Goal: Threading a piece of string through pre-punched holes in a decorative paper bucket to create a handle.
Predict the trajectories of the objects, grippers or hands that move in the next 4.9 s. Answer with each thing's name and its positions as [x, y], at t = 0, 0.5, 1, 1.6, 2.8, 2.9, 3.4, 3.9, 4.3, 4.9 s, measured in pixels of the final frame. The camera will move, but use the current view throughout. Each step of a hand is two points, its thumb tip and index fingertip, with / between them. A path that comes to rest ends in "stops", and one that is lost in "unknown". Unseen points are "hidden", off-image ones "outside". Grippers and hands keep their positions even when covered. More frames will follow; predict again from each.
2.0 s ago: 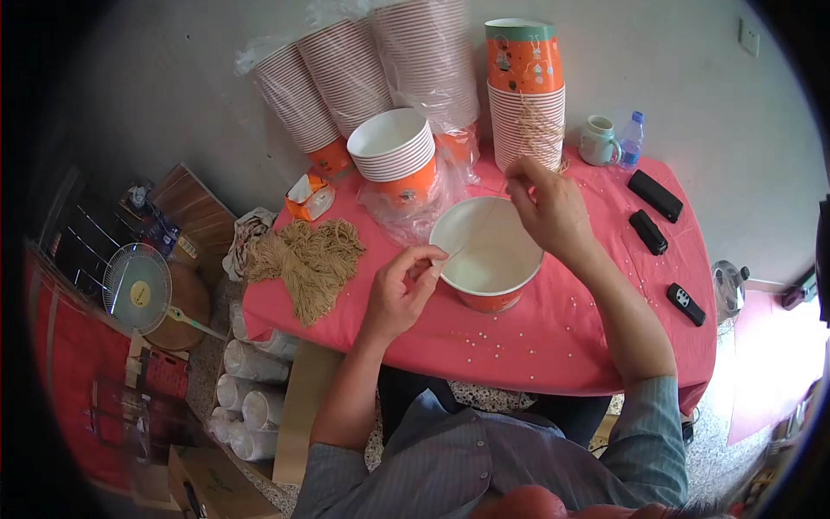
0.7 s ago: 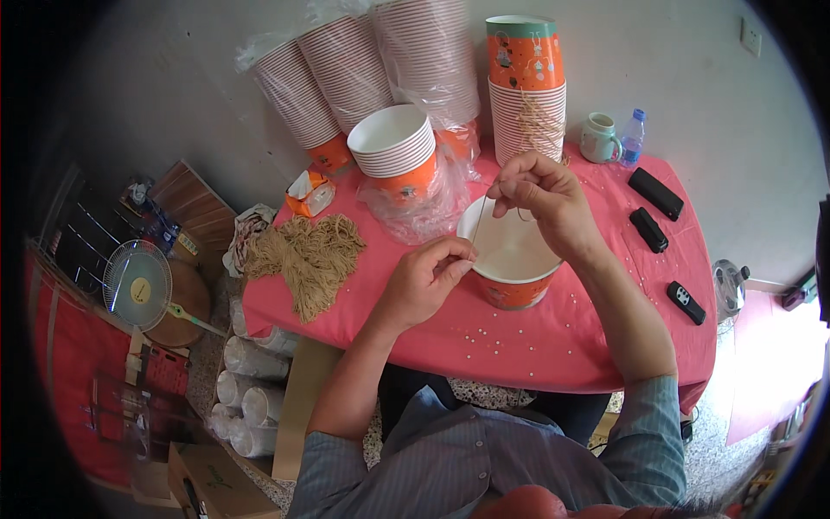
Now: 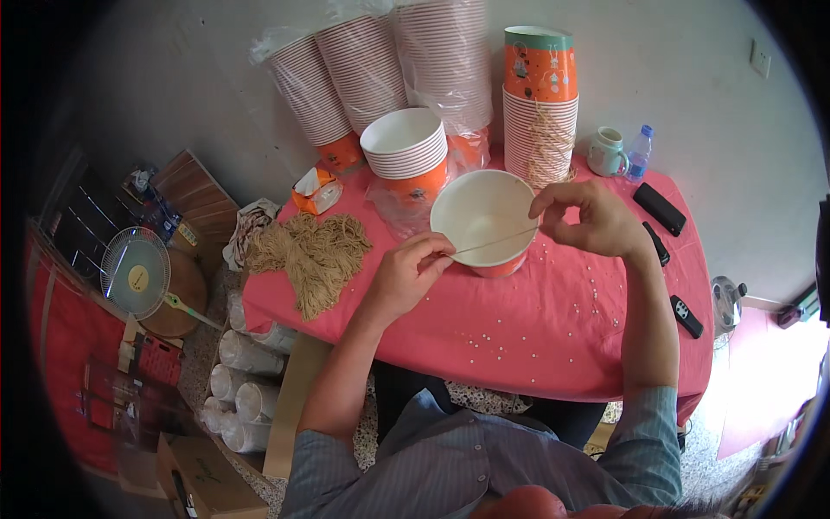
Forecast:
orange paper bucket: [485, 223] [470, 229] [457, 232] [451, 223] [563, 98] [569, 75] [539, 21] [537, 53] stops
twine string: [494, 241] [467, 256] [454, 214] [451, 204] hidden hidden hidden hidden hidden hidden
left hand: [449, 259]/[450, 248] [447, 238]/[446, 227] [416, 204]/[422, 194] [404, 205]/[412, 194] [484, 223]/[484, 216] [484, 225]/[485, 217] [483, 223]/[483, 217] [484, 225]/[485, 220] [488, 225]/[489, 220] [527, 37]/[525, 15]
right hand: [554, 228]/[540, 217] [509, 282]/[491, 275] [502, 253]/[495, 227] [511, 256]/[502, 218] [634, 122]/[610, 128] [639, 95]/[617, 108] outside/[582, 26] [566, 19]/[574, 50] [577, 36]/[579, 62] [561, 87]/[552, 90]

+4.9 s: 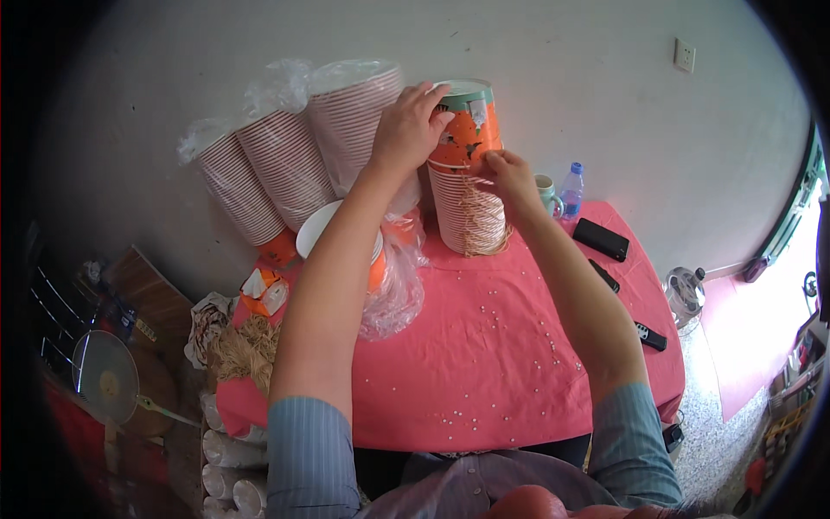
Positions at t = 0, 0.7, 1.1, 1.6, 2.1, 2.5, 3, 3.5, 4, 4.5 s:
orange paper bucket: [319, 230] [319, 230] [319, 230] [319, 230] [334, 232] [331, 236] [294, 205] [422, 327] [421, 333] [428, 326]
left hand: [451, 112]/[447, 88] [466, 119]/[462, 99] [464, 121]/[459, 102] [290, 237]/[287, 229] [333, 271]/[325, 257] [327, 275]/[320, 261] [330, 272]/[326, 255] [281, 275]/[277, 263] [285, 336]/[286, 334] [304, 328]/[305, 325]
right hand: [489, 152]/[481, 157] [518, 152]/[517, 147] [480, 100]/[490, 89] [422, 172]/[416, 153] [354, 255]/[356, 253] [342, 264]/[348, 259] [322, 196]/[326, 181] [461, 357]/[454, 350] [436, 359]/[439, 338] [436, 373]/[443, 357]

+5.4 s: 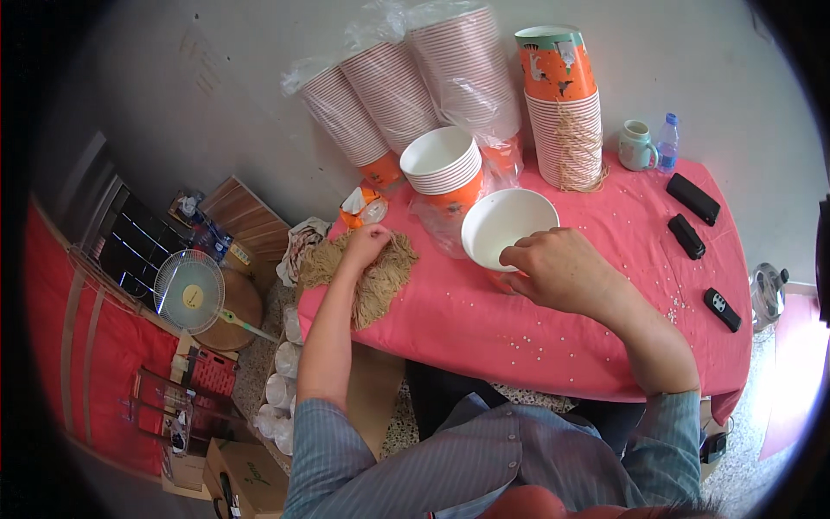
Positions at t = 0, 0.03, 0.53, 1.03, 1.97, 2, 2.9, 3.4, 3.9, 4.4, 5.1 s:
orange paper bucket: [508, 237] [508, 237] [508, 238] [507, 232] [507, 232] [507, 232] [507, 232] [507, 232] [507, 232] [507, 232] [496, 251]
twine string: hidden hidden [384, 260] [430, 297] [478, 285] [478, 285] [479, 280] [479, 294] [476, 295] [493, 247] [502, 227]
left hand: [390, 236]/[390, 236] [388, 235]/[389, 236] [381, 252]/[384, 255] [420, 295]/[427, 296] [476, 289]/[474, 279] [480, 288]/[479, 278] [474, 293]/[453, 269] [478, 291]/[470, 291] [474, 282]/[465, 298] [476, 235]/[479, 274] [482, 250]/[482, 251]
right hand: [510, 281]/[519, 268] [510, 281]/[519, 268] [507, 282]/[516, 269] [478, 306]/[449, 289] [484, 288]/[490, 289] [484, 291]/[490, 290] [495, 277]/[493, 283] [492, 291]/[491, 297] [485, 298]/[482, 287] [512, 247]/[507, 247] [515, 231]/[512, 229]

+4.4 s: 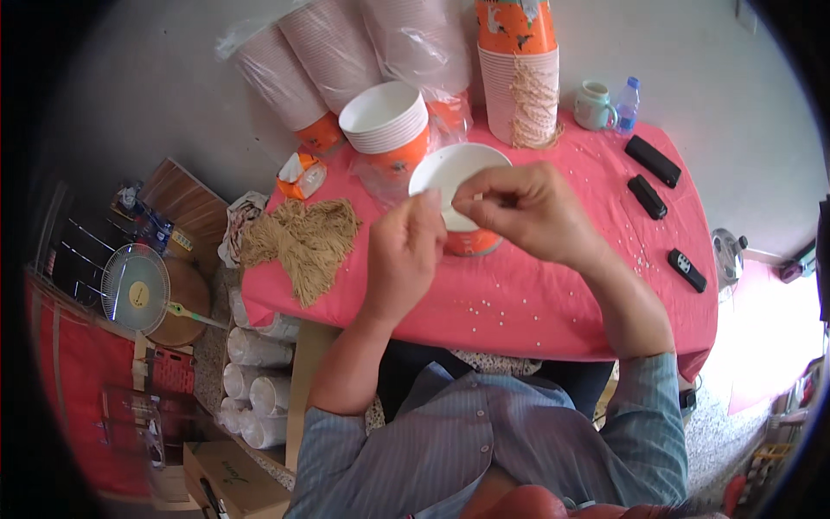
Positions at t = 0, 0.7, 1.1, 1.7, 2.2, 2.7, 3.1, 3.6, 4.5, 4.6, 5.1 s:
orange paper bucket: [460, 195] [450, 213] [439, 215] [434, 215] [407, 213] [410, 210] [414, 218] stops
twine string: [449, 208] [457, 186] [447, 199] [450, 198] [494, 249] [489, 250] [489, 247] [490, 250] [466, 197] [468, 203] [466, 194]
left hand: [430, 195]/[435, 239] [435, 213]/[434, 214] [435, 225]/[434, 229] [448, 226]/[437, 234] [473, 235]/[456, 235] [455, 208]/[454, 202] [460, 204]/[459, 204] [440, 174]/[443, 178] [461, 191]/[459, 195] [463, 199]/[462, 205] [463, 209]/[464, 218]
right hand: [471, 208]/[464, 208] [472, 190]/[468, 188] [460, 203]/[458, 198] [462, 203]/[462, 195] [469, 203]/[473, 207] [468, 201]/[475, 209] [469, 195]/[474, 208] [464, 208]/[456, 190] [479, 198]/[482, 205] [472, 190]/[471, 197] [469, 176]/[461, 176]

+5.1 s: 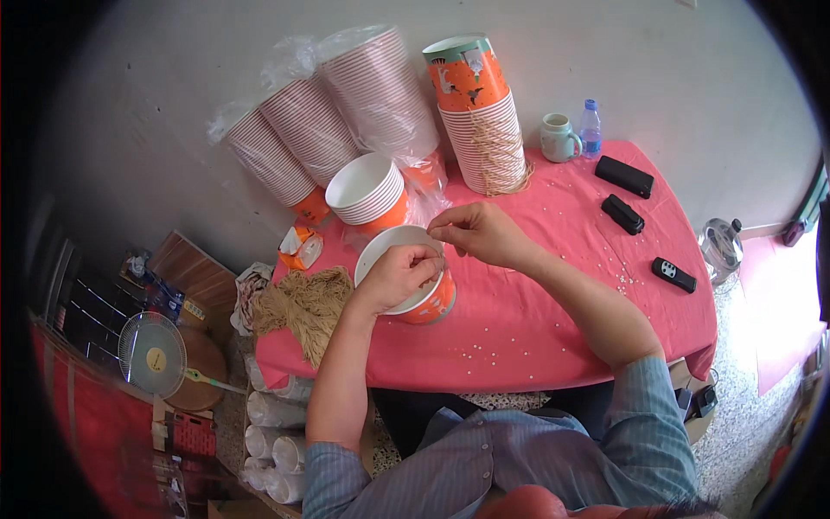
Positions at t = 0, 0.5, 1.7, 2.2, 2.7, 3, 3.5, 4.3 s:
twine string: [441, 249] [451, 259] [464, 285] [467, 266] [475, 280] [473, 280] [464, 284] [459, 287]
left hand: [441, 263]/[444, 270] [437, 260]/[443, 268] [438, 256]/[446, 261] [430, 242]/[437, 249] [436, 258]/[446, 256] [431, 256]/[444, 258] [420, 251]/[428, 244] [419, 251]/[421, 252]
right hand: [440, 233]/[434, 234] [455, 232]/[451, 224] [448, 241]/[447, 244] [460, 233]/[461, 230] [433, 250]/[430, 252] [433, 243]/[428, 245] [437, 255]/[434, 254] [439, 252]/[437, 253]

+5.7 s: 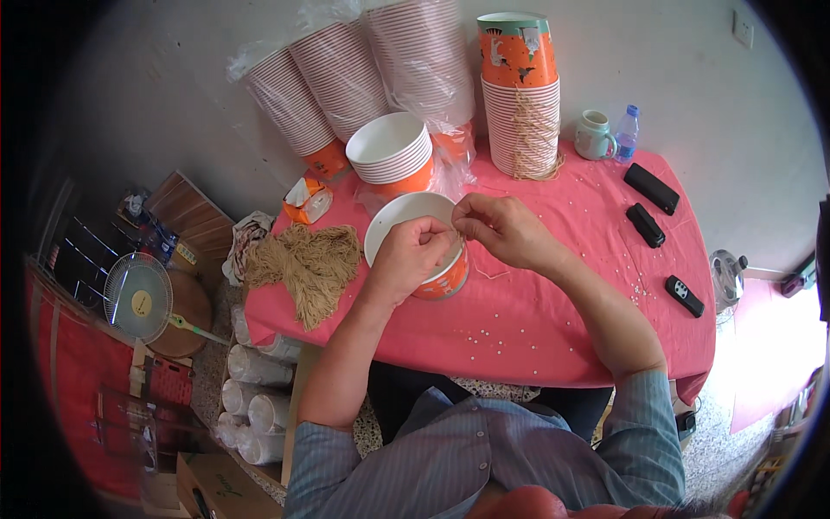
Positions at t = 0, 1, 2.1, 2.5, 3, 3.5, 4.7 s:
right hand: [462, 226]/[459, 221] [457, 239]/[451, 246] [462, 227]/[458, 229] [462, 226]/[461, 225] [465, 232]/[461, 226] [465, 229]/[462, 228] [474, 212]/[472, 217]

